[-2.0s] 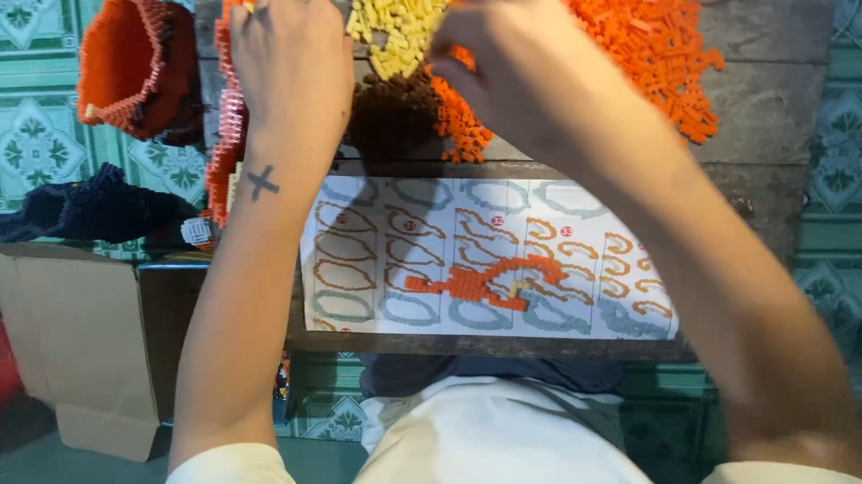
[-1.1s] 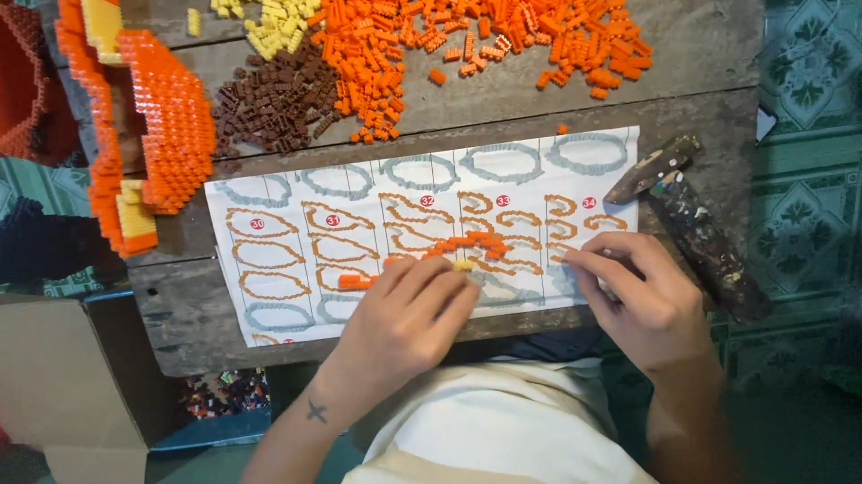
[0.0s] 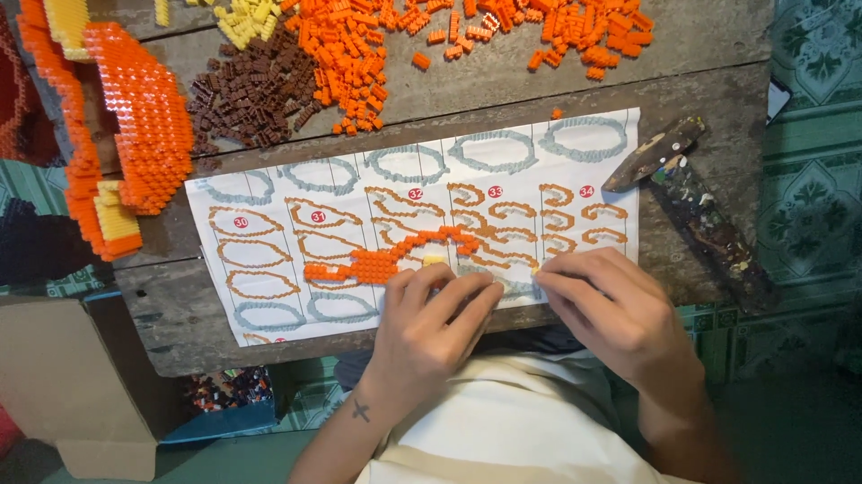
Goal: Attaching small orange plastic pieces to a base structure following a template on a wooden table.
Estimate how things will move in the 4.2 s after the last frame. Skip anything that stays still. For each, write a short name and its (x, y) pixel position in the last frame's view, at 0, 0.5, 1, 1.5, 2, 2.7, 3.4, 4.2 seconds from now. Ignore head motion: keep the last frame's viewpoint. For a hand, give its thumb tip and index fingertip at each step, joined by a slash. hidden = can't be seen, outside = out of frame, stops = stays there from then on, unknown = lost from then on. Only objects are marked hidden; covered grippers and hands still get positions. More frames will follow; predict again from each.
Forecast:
small yellow brick: (535, 272) (505, 285) stops
right hand: (548, 292)/(540, 280) (520, 302)/(516, 296) (521, 308)/(518, 295) (519, 315)/(510, 297) (518, 314)/(512, 297) (517, 311)/(510, 293) (515, 315)/(507, 294) (518, 322)/(504, 299)

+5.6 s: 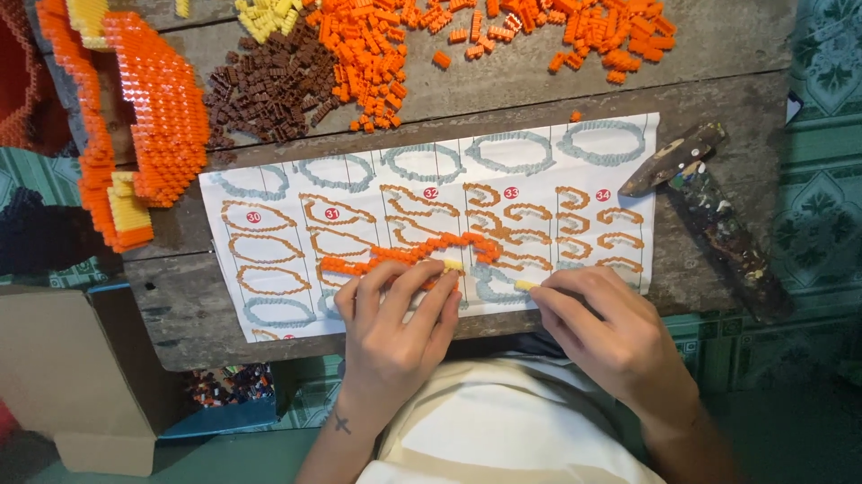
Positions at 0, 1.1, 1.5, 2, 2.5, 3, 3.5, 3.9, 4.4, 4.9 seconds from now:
small yellow brick: (524, 285) (468, 264) (470, 265) (468, 265) (467, 266) (484, 267) stops
left hand: (451, 294)/(454, 269) (450, 294)/(447, 273) (450, 293)/(447, 273) (452, 295)/(448, 270) (449, 295)/(448, 271) (452, 300)/(458, 266) (453, 297)/(459, 266) (436, 314)/(436, 265) (447, 297)/(451, 277) (440, 288)/(432, 260)
right hand: (545, 313)/(537, 297) (490, 284)/(472, 267) (490, 291)/(473, 268) (483, 296)/(469, 270) (482, 295)/(468, 270) (517, 281)/(498, 256) (508, 273)/(491, 257) (530, 272)/(517, 259) (574, 289)/(566, 271) (572, 266)/(560, 268)

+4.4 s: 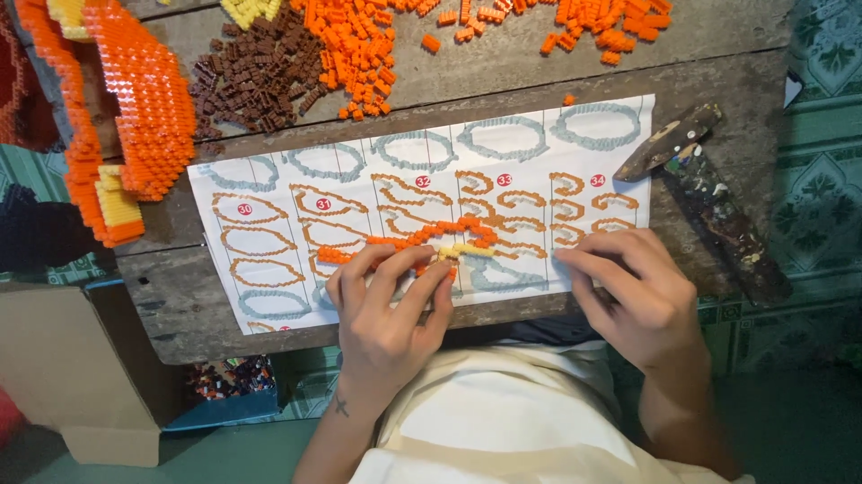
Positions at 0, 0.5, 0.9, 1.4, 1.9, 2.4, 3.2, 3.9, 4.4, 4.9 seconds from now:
flat orange brick assembly: (408, 243) (410, 242) (409, 254) (411, 247) (425, 257) (431, 264) (432, 262) stops
small yellow brick: (478, 251) (479, 247) (481, 245) (480, 248) (494, 261) (502, 264) stops
left hand: (443, 283)/(447, 263) (436, 274)/(427, 245) (368, 297)/(286, 293) (436, 276)/(434, 262) (450, 283)/(443, 273) (445, 281)/(426, 249) (448, 281)/(433, 252) stops
right hand: (571, 273)/(563, 255) (569, 250)/(556, 251) (569, 247)/(559, 248) (576, 244)/(560, 245) (573, 242)/(557, 245) (570, 244)/(559, 247) (571, 241)/(559, 244) (566, 246)/(554, 250) (560, 243)/(547, 239) (561, 244)/(547, 236)

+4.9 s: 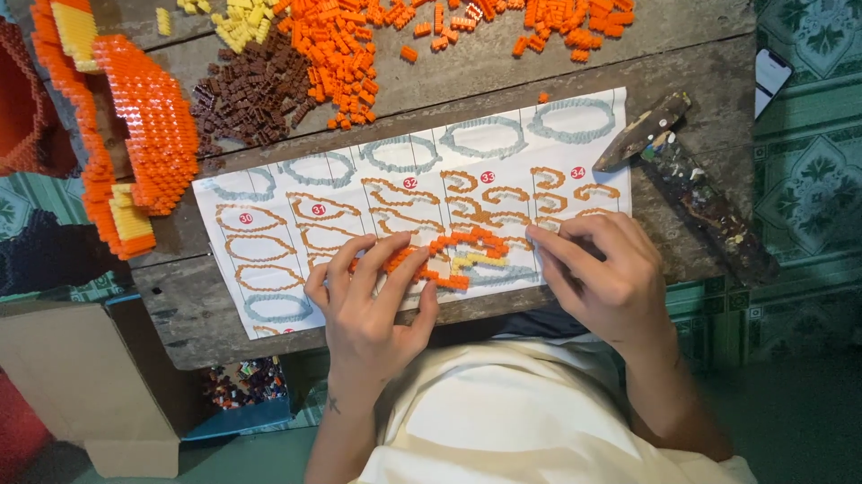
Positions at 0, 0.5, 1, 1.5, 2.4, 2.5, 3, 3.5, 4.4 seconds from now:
flat orange brick assembly: (428, 259) (432, 258) (477, 254) (444, 287) (461, 313) (465, 331) (453, 348) (445, 345) (446, 274)
small yellow brick: (490, 261) (489, 263) (491, 267) (491, 288) (491, 329) (492, 338) hidden hidden (482, 277)
small orange brick cluster: hidden hidden hidden hidden hidden hidden (513, 359) (512, 361) (546, 241)
left hand: (438, 279)/(428, 251) (463, 278)/(464, 238) (478, 252)/(483, 231) (472, 298)/(473, 270) (479, 356)/(484, 345) (488, 365)/(492, 353) (484, 381)/(502, 353) (490, 364)/(503, 342) (457, 269)/(459, 235)
right hand: (546, 238)/(531, 231) (540, 259)/(529, 231) (515, 268)/(510, 252) (512, 302)/(517, 277) (505, 355)/(520, 342) (503, 356)/(517, 344) (507, 367)/(526, 356) (507, 368)/(526, 358) (553, 253)/(555, 234)

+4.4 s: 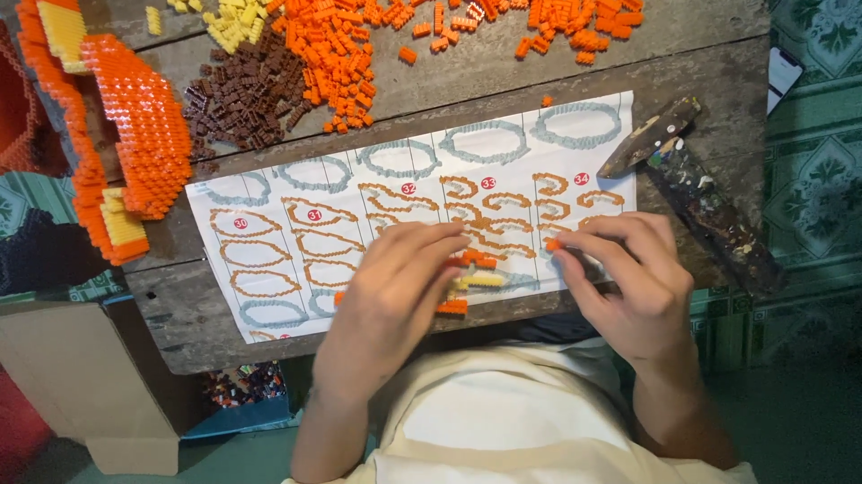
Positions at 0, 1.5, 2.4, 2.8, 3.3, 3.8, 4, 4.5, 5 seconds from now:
flat orange brick assembly: (451, 280) (418, 279) (418, 279) (418, 279) (418, 279) (409, 273) stops
small orange brick cluster: (554, 245) (576, 243) stops
tiny orange brick: hidden hidden hidden hidden (519, 312) (540, 271) (545, 275) (534, 274) (528, 273)
left hand: (463, 274)/(465, 239) (366, 81)/(357, 78) (444, 213)/(445, 195) (501, 351)/(507, 334) (498, 333)/(493, 318) (488, 288)/(485, 259) (488, 288)/(487, 259) (485, 285)/(486, 259) (481, 285)/(482, 258)
right hand: (561, 257)/(563, 238) (561, 258)/(578, 213) (564, 289)/(577, 271) (517, 347)/(520, 336) (528, 323)/(525, 314) (552, 298)/(541, 280) (556, 296)/(551, 283) (540, 288)/(540, 280) (536, 289)/(534, 279)

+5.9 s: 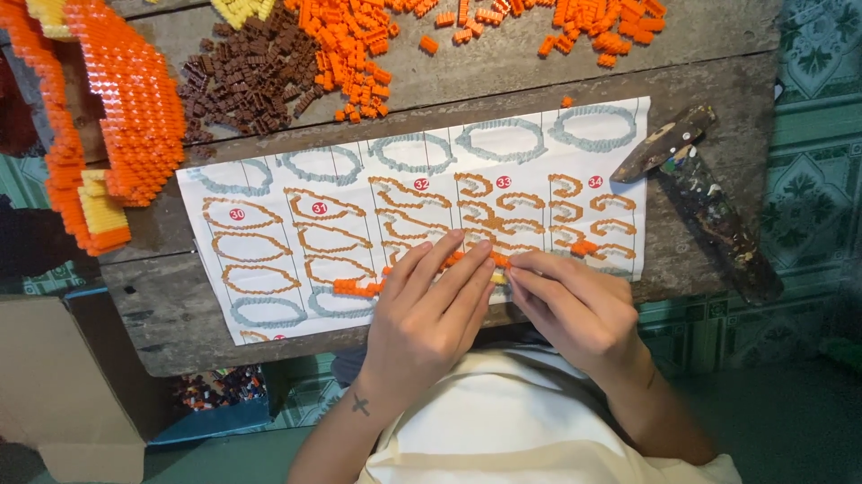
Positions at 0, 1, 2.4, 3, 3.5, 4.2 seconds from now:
tiny orange brick: (506, 263) (501, 267) (519, 340) (539, 276) (511, 269) (509, 268)
left hand: (486, 284)/(487, 261) (486, 303)/(488, 267) (508, 361)/(512, 342) (501, 287)/(497, 256) stops
right hand: (516, 281)/(517, 273) (519, 294)/(510, 274) (526, 369)/(520, 345) (549, 300)/(547, 283) (520, 293)/(523, 284) (519, 291)/(520, 280)

